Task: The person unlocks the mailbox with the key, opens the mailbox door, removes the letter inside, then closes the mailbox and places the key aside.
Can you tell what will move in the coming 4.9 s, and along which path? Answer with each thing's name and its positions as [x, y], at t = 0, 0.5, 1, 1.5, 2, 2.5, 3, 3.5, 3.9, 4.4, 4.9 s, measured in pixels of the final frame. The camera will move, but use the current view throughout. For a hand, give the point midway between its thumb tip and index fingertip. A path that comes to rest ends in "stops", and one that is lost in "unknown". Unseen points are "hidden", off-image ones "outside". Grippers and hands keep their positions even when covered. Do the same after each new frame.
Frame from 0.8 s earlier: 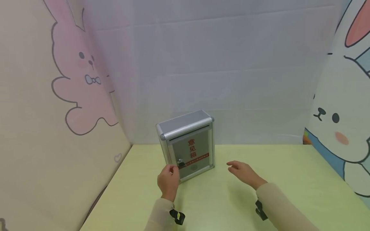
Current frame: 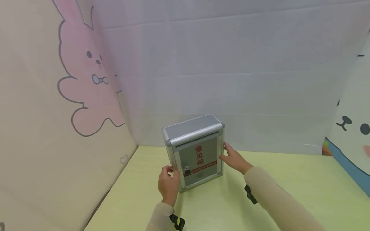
silver metal mailbox: [195, 154] [197, 154] [199, 156] [201, 158] [206, 162] [210, 165] [215, 167] [220, 169] [225, 171] [231, 174] [240, 176]
left hand: [173, 170] [174, 170] [175, 171] [176, 174] [179, 177] [181, 179] [186, 180] [190, 181] [194, 182] [199, 185] [206, 185]
right hand: [222, 149] [223, 150] [225, 153] [228, 155] [235, 161] [239, 167] [247, 171] [253, 172] [259, 176] [267, 182] [277, 185]

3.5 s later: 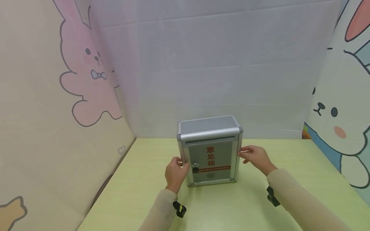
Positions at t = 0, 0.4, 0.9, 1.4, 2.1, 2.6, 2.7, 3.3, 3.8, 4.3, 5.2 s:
silver metal mailbox: [210, 152] [214, 154] [219, 156] [227, 157] [230, 157] stops
black-headed mailbox key: [195, 169] [195, 169] [195, 169] [195, 169] [195, 169] [195, 169] [195, 169] [212, 177] stops
left hand: [183, 163] [187, 164] [191, 166] [197, 166] stops
right hand: [238, 153] [243, 157] [249, 161] [257, 162] [262, 161] [232, 169] [223, 170] [214, 174] [213, 178] [213, 177] [214, 180]

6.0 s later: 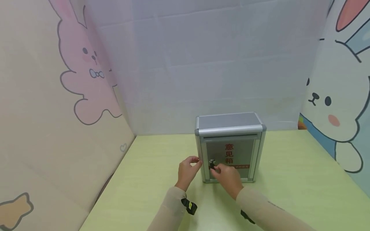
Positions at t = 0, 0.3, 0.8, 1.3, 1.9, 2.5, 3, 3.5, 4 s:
black-headed mailbox key: [212, 165] [212, 164] [213, 165] [213, 166] [214, 168] [214, 169] [215, 170] stops
right hand: [213, 172] [212, 172] [212, 172] [212, 174] [213, 176] [215, 177] [215, 178] [216, 180] [217, 181]

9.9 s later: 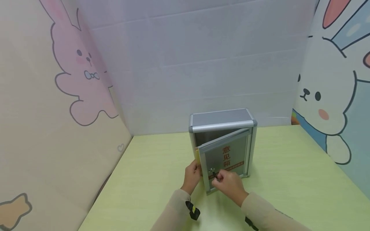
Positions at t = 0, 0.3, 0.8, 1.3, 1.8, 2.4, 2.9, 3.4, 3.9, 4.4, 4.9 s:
yellow letter envelopes: [198, 158] [197, 160] [196, 162] [193, 163] [189, 165] [185, 168] [182, 169] [179, 171] [180, 172] [181, 173] [182, 175]
left hand: [202, 163] [198, 163] [192, 166] [187, 167] [183, 168] [178, 172] [175, 174] [170, 173] stops

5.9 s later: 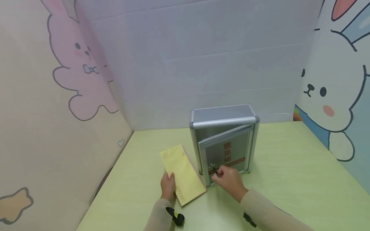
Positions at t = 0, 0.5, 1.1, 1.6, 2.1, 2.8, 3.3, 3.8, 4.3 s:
left hand: [172, 173] [171, 174] [170, 175] [169, 176] [171, 180] [168, 175] [179, 159] [189, 150] [193, 148]

